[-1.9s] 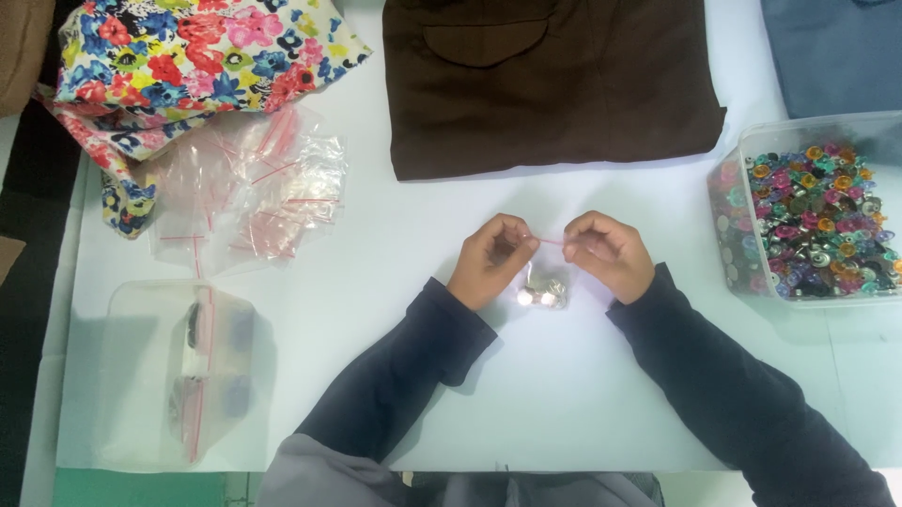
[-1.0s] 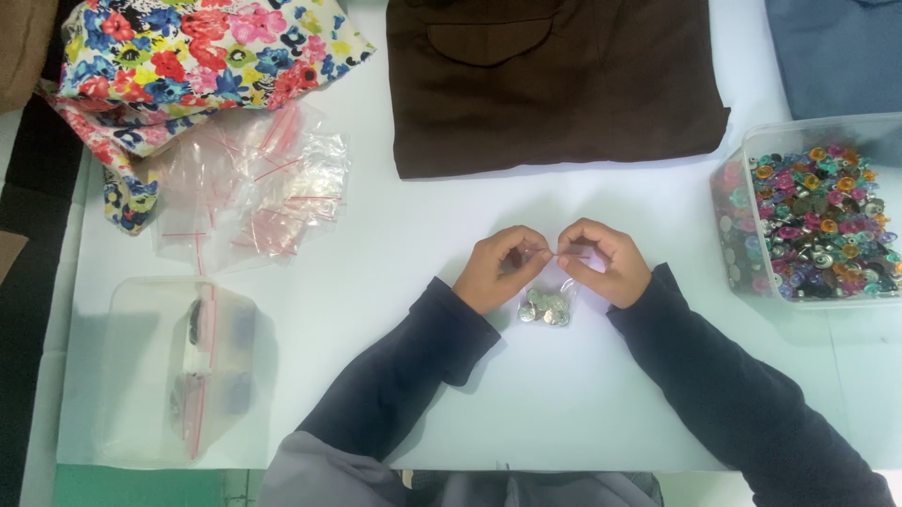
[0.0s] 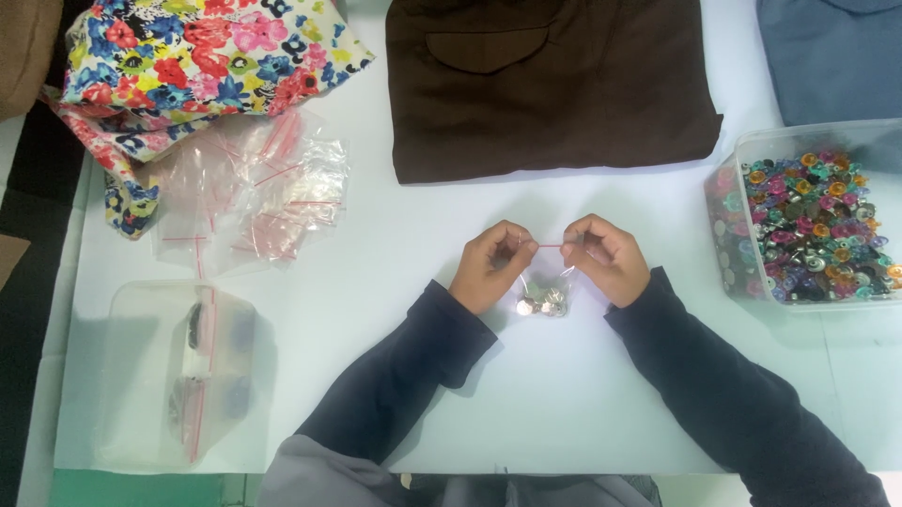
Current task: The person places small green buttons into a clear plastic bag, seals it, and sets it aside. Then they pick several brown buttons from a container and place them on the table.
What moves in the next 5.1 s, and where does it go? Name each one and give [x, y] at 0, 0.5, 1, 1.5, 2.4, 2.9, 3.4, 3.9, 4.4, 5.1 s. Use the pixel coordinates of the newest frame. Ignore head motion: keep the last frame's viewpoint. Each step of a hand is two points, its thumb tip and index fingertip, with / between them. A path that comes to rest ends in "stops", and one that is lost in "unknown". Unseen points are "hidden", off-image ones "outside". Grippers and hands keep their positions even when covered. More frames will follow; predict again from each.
small clear zip bag of buttons: [544, 284] [541, 280] [540, 276] [544, 271] [542, 284] [541, 294] [538, 291] [543, 254] [554, 228] [550, 236]
left hand: [534, 245]/[534, 247] [530, 244]/[527, 242] [529, 241]/[522, 241] [521, 236]/[521, 238] [538, 249]/[536, 247] [544, 255]/[545, 251] [539, 250]/[541, 248] [529, 240]/[534, 235] [538, 248]/[533, 223] [543, 258]/[540, 239]
right hand: [560, 245]/[562, 245] [568, 240]/[566, 243] [574, 237]/[567, 237] [579, 230]/[574, 233] [564, 247]/[563, 242] [555, 255]/[554, 251] [551, 253]/[551, 245] [573, 237]/[567, 223] [564, 240]/[564, 239] [547, 259]/[545, 242]

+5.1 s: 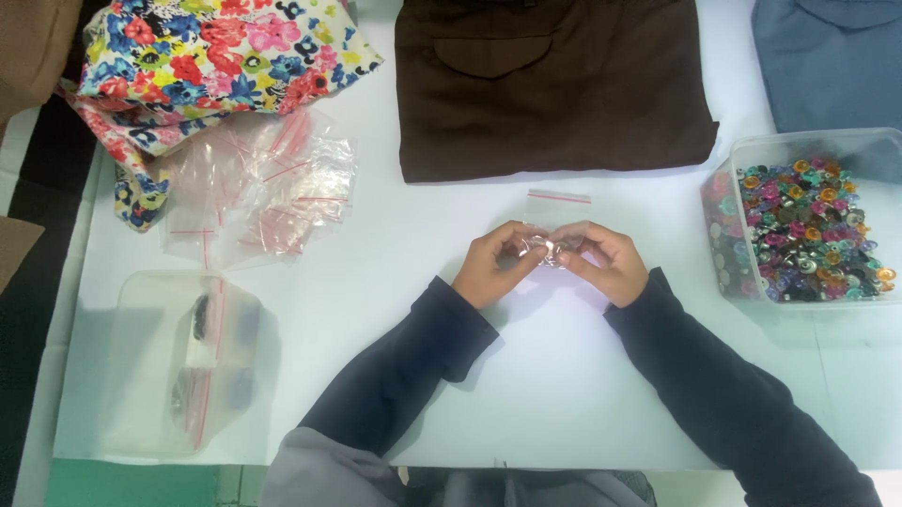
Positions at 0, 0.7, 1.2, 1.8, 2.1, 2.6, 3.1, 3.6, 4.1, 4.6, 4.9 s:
small clear zip bag of buttons: [552, 232] [517, 272] [354, 305] [170, 318] [113, 305] [175, 307] [161, 308] [172, 301] [202, 301] [194, 309] [204, 307]
left hand: [545, 254]/[542, 236] [496, 304]/[491, 290] [289, 347]/[279, 335] [78, 370]/[63, 370] [23, 368]/[12, 375] [100, 360]/[90, 344] [93, 355]/[84, 351] [109, 349]/[99, 347] [148, 353]/[139, 346] [143, 362]/[138, 348] [150, 371]/[141, 355]
right hand: [549, 255]/[547, 239] [522, 278]/[527, 268] [326, 317]/[318, 299] [92, 309]/[78, 319] [22, 303]/[5, 320] [148, 298]/[151, 290] [136, 351]/[160, 331] [164, 334]/[199, 315] [186, 320]/[206, 312] [158, 320]/[135, 305] [181, 316]/[177, 317]

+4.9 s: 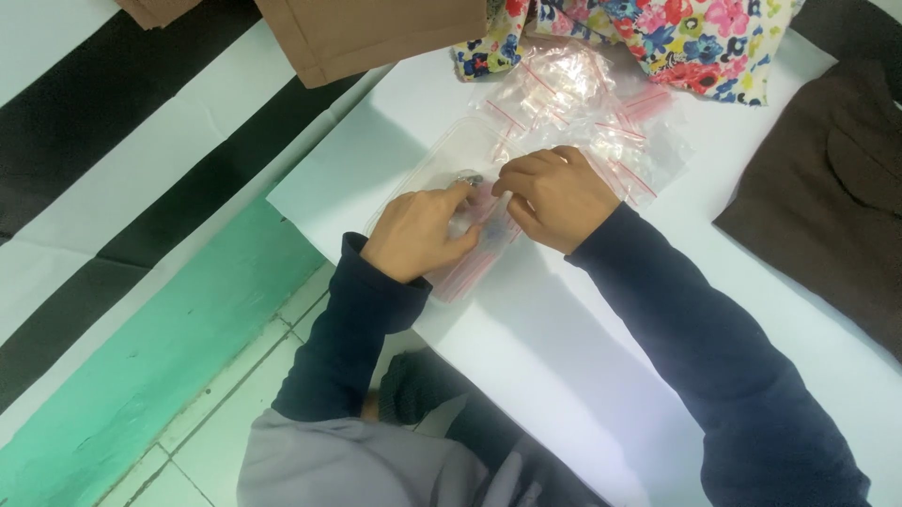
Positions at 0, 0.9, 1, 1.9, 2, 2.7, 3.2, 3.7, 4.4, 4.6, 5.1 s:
left hand: [478, 228]/[471, 206] [442, 263]/[434, 263] [457, 265]/[452, 247] [575, 300]/[584, 275] [600, 308]/[612, 281] [872, 457]/outside outside outside outside outside outside
right hand: [516, 200]/[498, 193] [524, 207]/[508, 192] [530, 202]/[512, 179] [612, 276]/[608, 262] [636, 290]/[634, 276] outside outside outside outside outside outside

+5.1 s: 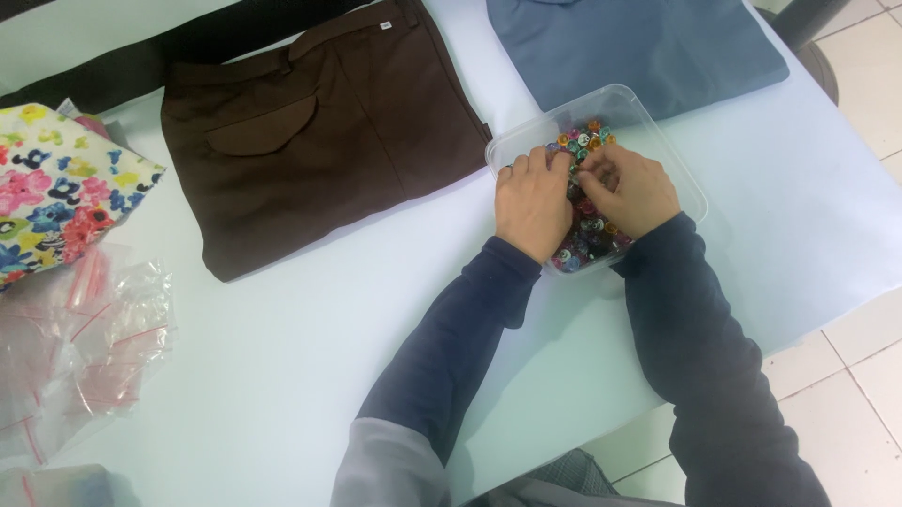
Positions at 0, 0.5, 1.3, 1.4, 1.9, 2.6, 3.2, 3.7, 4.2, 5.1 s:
small brown button: hidden hidden [577, 159] [576, 157] [522, 214] [419, 243] [425, 249] stops
left hand: [556, 190]/[560, 167] [553, 191]/[553, 184] [574, 177]/[570, 148] [574, 170]/[571, 153] [523, 222]/[518, 214] [419, 256]/[416, 249] [421, 256]/[414, 249] [423, 262]/[414, 252] [423, 267]/[414, 247] [418, 271]/[411, 239]
right hand: [583, 178]/[586, 170] [590, 192]/[580, 172] [580, 164]/[580, 155] [580, 155]/[580, 146] [527, 216]/[523, 206] [418, 268]/[407, 237] [426, 263]/[420, 249] stops

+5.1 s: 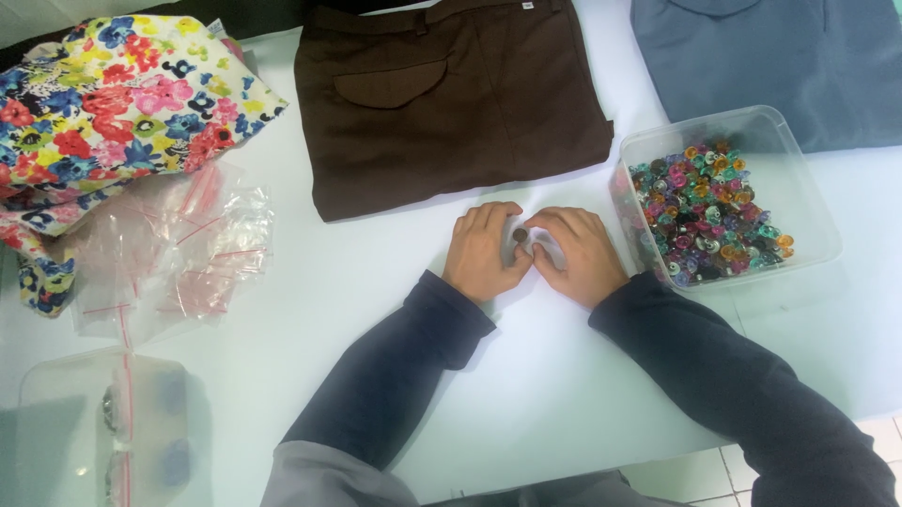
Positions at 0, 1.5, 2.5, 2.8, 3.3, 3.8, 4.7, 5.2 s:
small brown button: [520, 234] [520, 234] [520, 234] [520, 234] [520, 234] [510, 235] [491, 238] [494, 244]
small brown button: hidden hidden [704, 186] [701, 190] [677, 214] [591, 258] [523, 232] [526, 231]
left hand: [518, 251]/[518, 218] [661, 217]/[665, 196] [708, 195]/[711, 185] [706, 196]/[713, 181] [684, 215]/[681, 203] [597, 257]/[584, 247] [493, 249]/[481, 234] [491, 254]/[482, 241]
right hand: [530, 249]/[525, 228] [682, 208]/[683, 184] [719, 180]/[708, 174] [715, 187]/[709, 174] [695, 212]/[686, 200] [628, 259]/[594, 240] [529, 240]/[510, 230] [520, 244]/[514, 222]

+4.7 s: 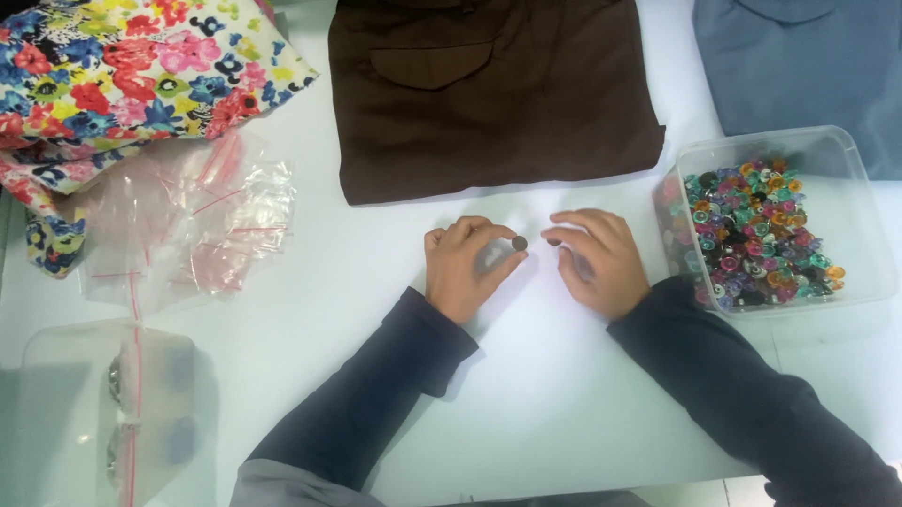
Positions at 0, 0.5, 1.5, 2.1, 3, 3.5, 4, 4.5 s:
left hand: [524, 256]/[512, 239] [519, 260]/[511, 245] [519, 262]/[506, 244] [515, 257]/[505, 244] [532, 278]/[518, 241] [684, 310]/[685, 262] [718, 268]/[721, 208] [712, 262]/[710, 227]
right hand: [562, 249]/[544, 237] [549, 252]/[546, 229] [540, 257]/[545, 238] [545, 256]/[550, 237] [553, 276]/[562, 233] [753, 252]/[754, 236] [757, 219]/[748, 191] [722, 235]/[734, 200]

